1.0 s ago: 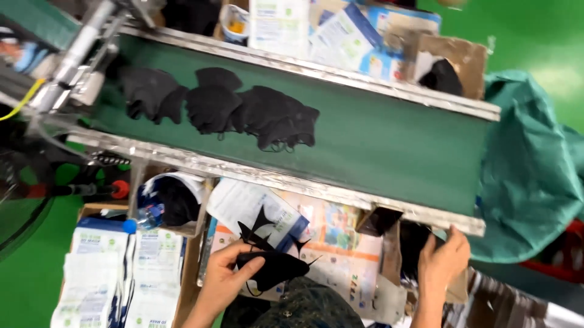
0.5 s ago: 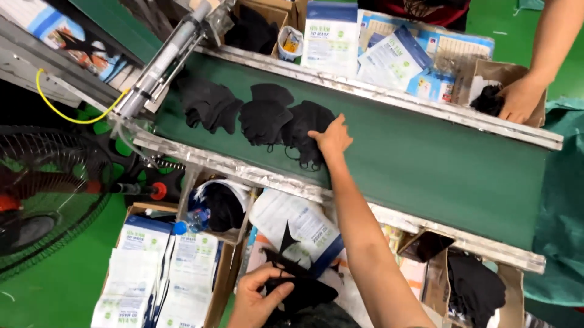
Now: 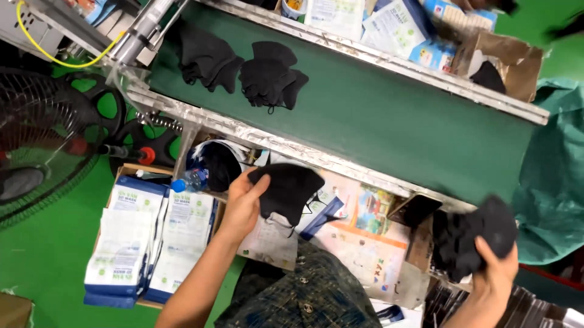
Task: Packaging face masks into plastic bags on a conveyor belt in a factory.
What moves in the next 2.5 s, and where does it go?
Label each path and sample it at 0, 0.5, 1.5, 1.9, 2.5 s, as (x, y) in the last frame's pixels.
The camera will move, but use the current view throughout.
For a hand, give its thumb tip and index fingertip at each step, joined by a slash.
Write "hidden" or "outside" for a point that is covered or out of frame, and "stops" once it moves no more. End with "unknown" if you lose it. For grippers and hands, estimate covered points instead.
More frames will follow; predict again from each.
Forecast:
small bunch of black masks: (288, 190) (348, 201) (375, 196) (467, 255) hidden
stack of black masks: (476, 237) (464, 276) (464, 276) hidden hidden
black fabric offcut strip: hidden hidden (409, 201) (280, 236) (194, 267)
left hand: (266, 179)/(270, 170) (334, 196)/(338, 186) (352, 172)/(346, 159) (245, 218)/(243, 210) (203, 253)/(200, 247)
right hand: (473, 237)/(495, 221) (450, 244)/(481, 227) (392, 206)/(388, 196) (480, 257)/(501, 249) (436, 211)/(449, 201)

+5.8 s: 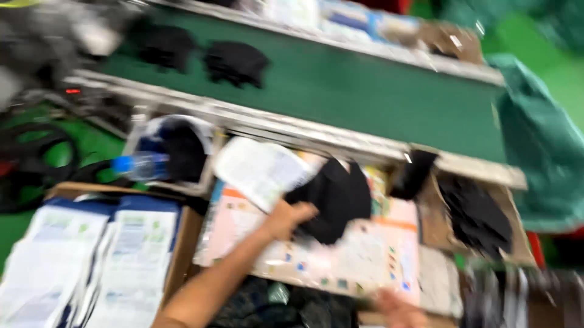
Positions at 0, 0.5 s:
stack of black masks: (333, 200) (297, 224)
left hand: (313, 209)/(317, 197) (284, 233)/(290, 212)

